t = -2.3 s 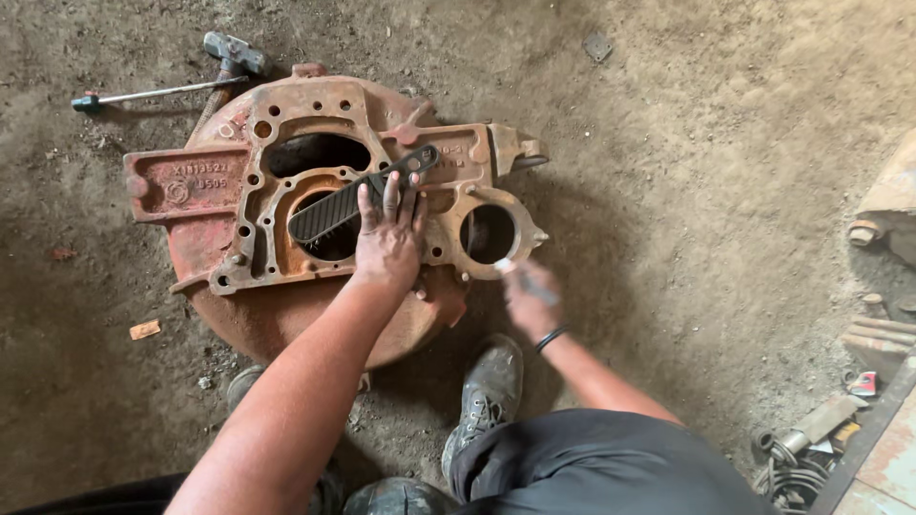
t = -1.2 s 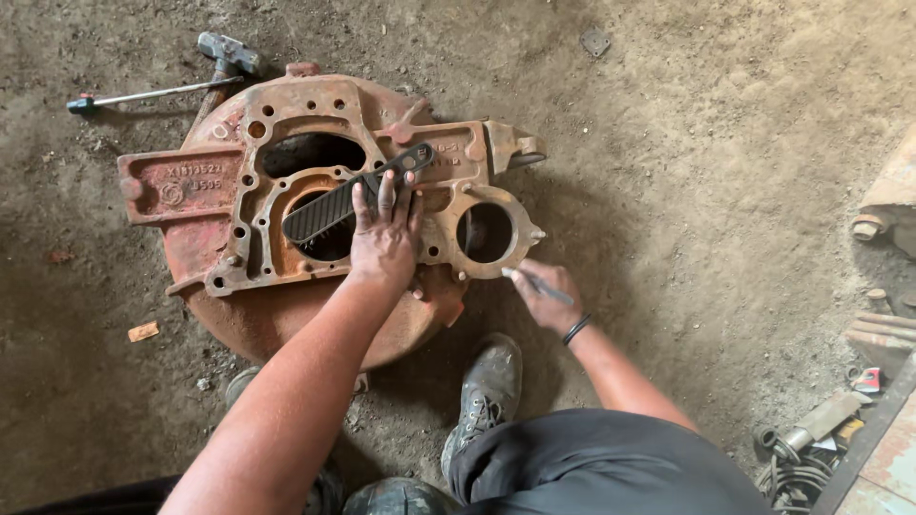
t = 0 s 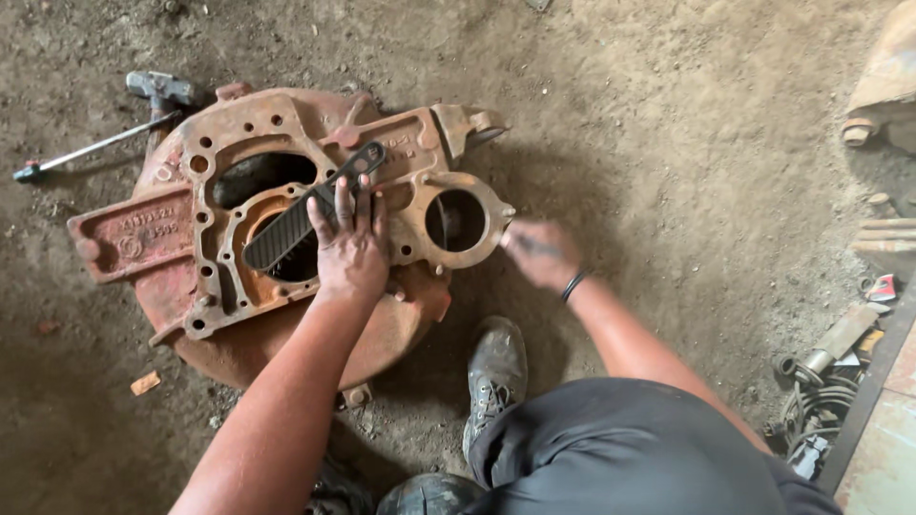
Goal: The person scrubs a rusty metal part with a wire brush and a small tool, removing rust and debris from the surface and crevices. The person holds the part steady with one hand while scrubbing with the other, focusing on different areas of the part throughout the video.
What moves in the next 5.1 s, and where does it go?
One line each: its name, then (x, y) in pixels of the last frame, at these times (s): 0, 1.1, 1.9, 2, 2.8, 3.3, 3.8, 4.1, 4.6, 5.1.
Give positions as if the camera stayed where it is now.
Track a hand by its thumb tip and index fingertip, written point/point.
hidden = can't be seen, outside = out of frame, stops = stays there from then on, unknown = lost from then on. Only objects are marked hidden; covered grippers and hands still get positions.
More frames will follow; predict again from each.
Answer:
thin metal scraper blade: (532, 246) (514, 259) (503, 270) (531, 236) (523, 253) (521, 267) (519, 262) (503, 276) (547, 264) (543, 247)
right hand: (500, 237)/(503, 237) (492, 245)/(494, 245) (487, 248)/(490, 250) (500, 232)/(500, 231) (488, 246)/(490, 248) (492, 258)/(500, 264) (491, 246)/(496, 252) (487, 252)/(491, 254) (519, 244)/(525, 253) (511, 237)/(518, 239)

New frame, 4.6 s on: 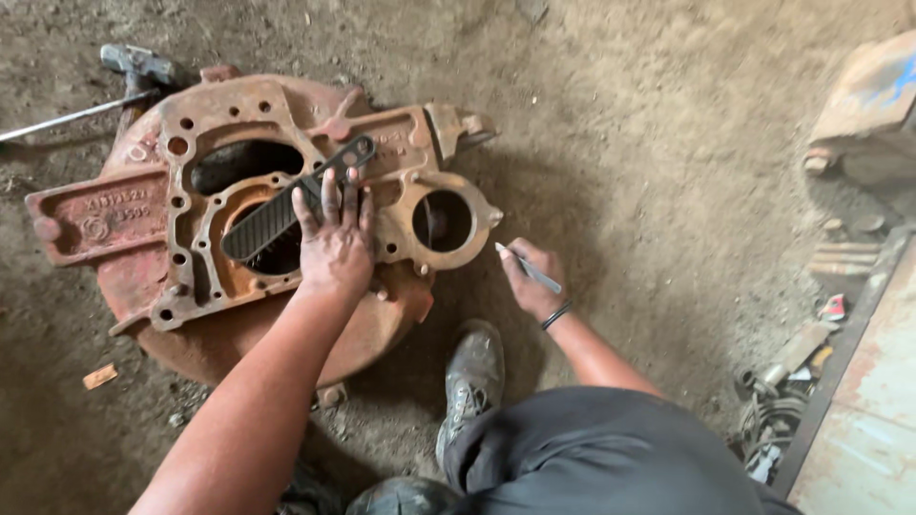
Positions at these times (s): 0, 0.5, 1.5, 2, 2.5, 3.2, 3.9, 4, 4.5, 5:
thin metal scraper blade: (530, 269) (527, 251) (524, 257) (544, 266) (453, 149) (487, 227) (488, 224) (506, 248) (480, 271) (472, 235)
left hand: (363, 230)/(366, 186) (366, 234)/(366, 184) (366, 241)/(371, 195) (374, 260)/(370, 206) (394, 270)/(374, 224) (387, 248)/(379, 220) (404, 199)/(399, 199) (413, 214)/(421, 216) (432, 213)/(427, 210) (420, 232)/(409, 213)
right hand: (504, 247)/(508, 256) (496, 240)/(503, 243) (493, 251)/(496, 253) (512, 264)/(529, 264) (442, 148)/(461, 150) (447, 220)/(458, 234) (432, 213)/(424, 223) (450, 229)/(437, 231) (454, 280)/(456, 283) (463, 234)/(465, 229)

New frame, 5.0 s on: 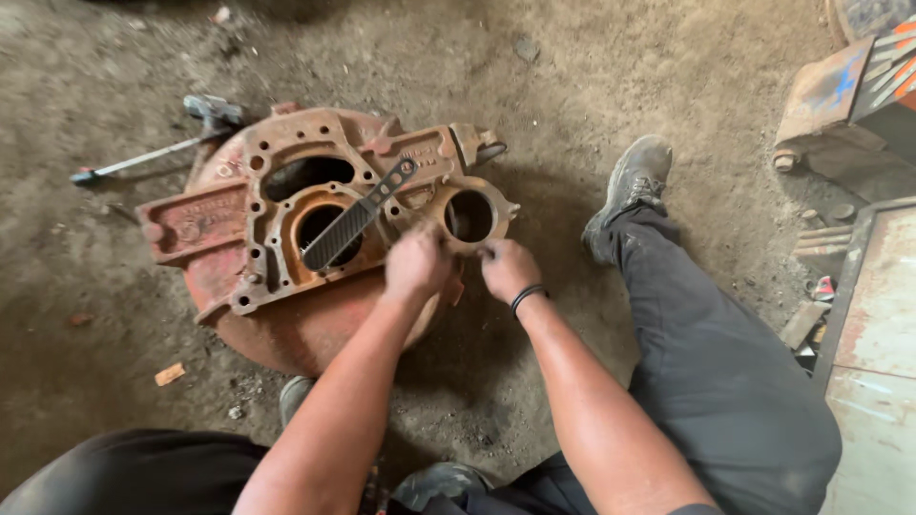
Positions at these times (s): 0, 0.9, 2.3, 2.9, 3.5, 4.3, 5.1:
thin metal scraper blade: (485, 253) (476, 250) (506, 245) (481, 255) (480, 260) stops
left hand: (449, 247)/(440, 235) (446, 286)/(427, 204) (448, 284)/(430, 202) stops
right hand: (480, 251)/(480, 250) (478, 245)/(486, 248) (499, 241)/(501, 240) (477, 254)/(483, 256) (475, 256)/(487, 264) (472, 254)/(479, 256) (466, 250)/(469, 269)

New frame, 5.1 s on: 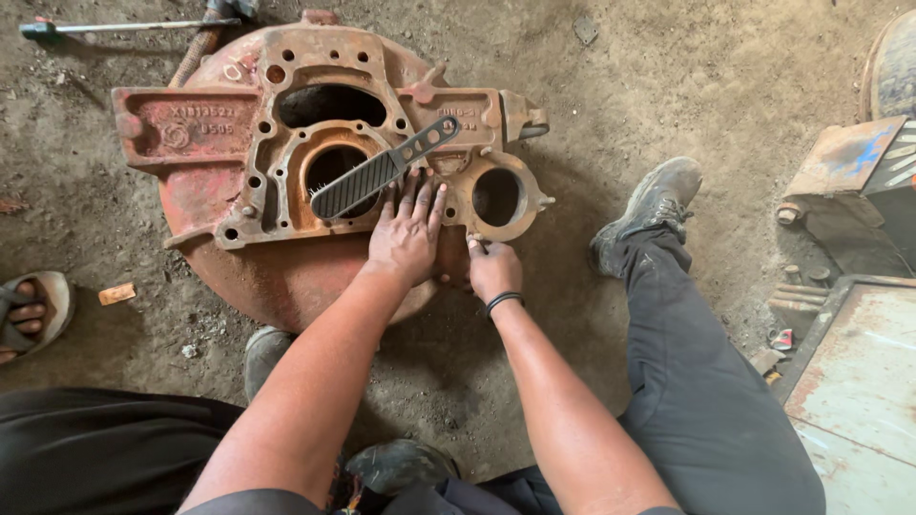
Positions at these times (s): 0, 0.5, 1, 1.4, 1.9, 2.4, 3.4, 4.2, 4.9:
thin metal scraper blade: (478, 250) (477, 281) (477, 278) (472, 276) (474, 278) (479, 253) (476, 271) (485, 247) (489, 239)
right hand: (471, 237)/(470, 257) (469, 237)/(465, 251) (471, 239)/(465, 256) (470, 240)/(465, 254) (471, 240)/(466, 254) (470, 241)/(471, 255) (469, 241)/(470, 251) (481, 243)/(485, 251) (493, 232)/(500, 233)

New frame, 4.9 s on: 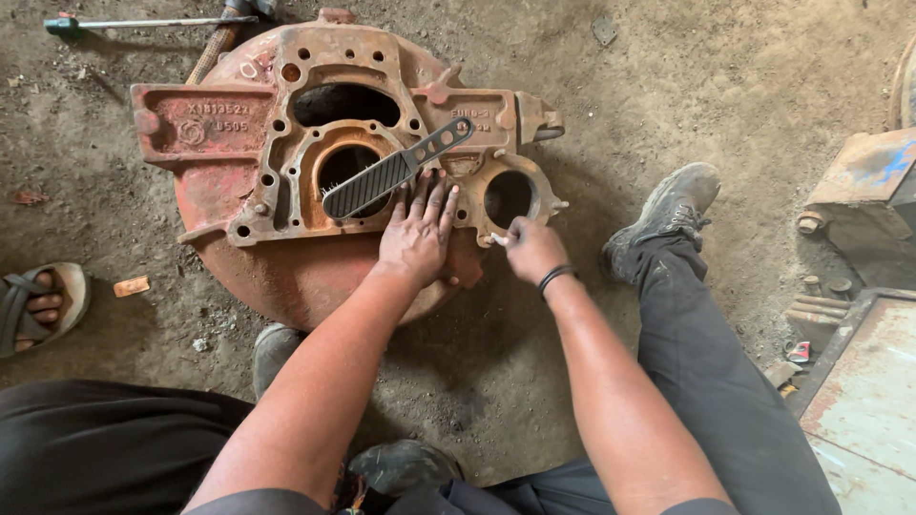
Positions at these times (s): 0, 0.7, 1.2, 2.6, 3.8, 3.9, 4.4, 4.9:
thin metal scraper blade: (502, 240) (500, 232) (492, 227) (506, 191) hidden hidden (548, 200) (546, 199)
right hand: (507, 234)/(514, 235) (501, 223)/(510, 220) (492, 218)/(504, 213) (512, 189)/(512, 181) (489, 192)/(492, 199) (492, 199)/(493, 207) (503, 222)/(499, 223) (501, 220)/(498, 221)

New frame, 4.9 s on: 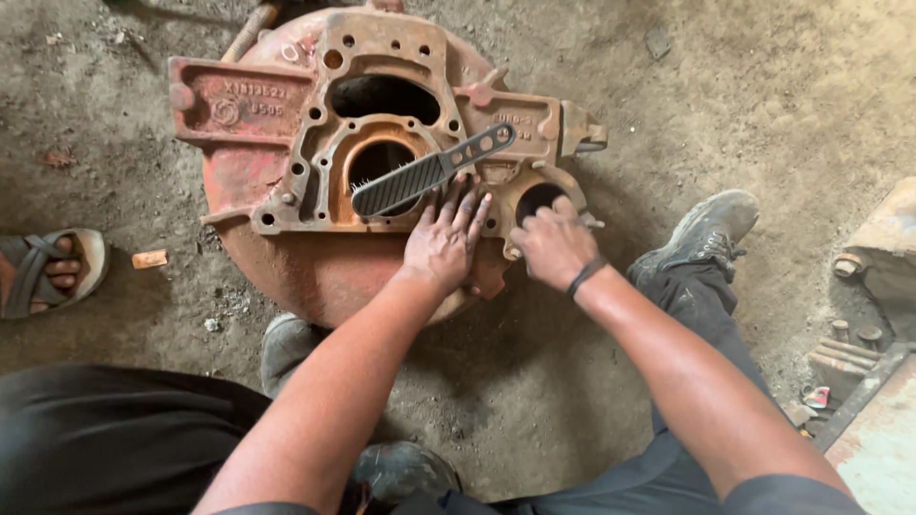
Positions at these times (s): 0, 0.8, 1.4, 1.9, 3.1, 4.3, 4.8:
thin metal scraper blade: (575, 222) (580, 225) hidden hidden (538, 250) (540, 217) (543, 213)
right hand: (527, 237)/(524, 238) (530, 241)/(529, 244) (523, 206)/(519, 210) (523, 227)/(522, 228) (530, 218)/(529, 210) (518, 209)/(520, 206) (526, 197)/(529, 197)

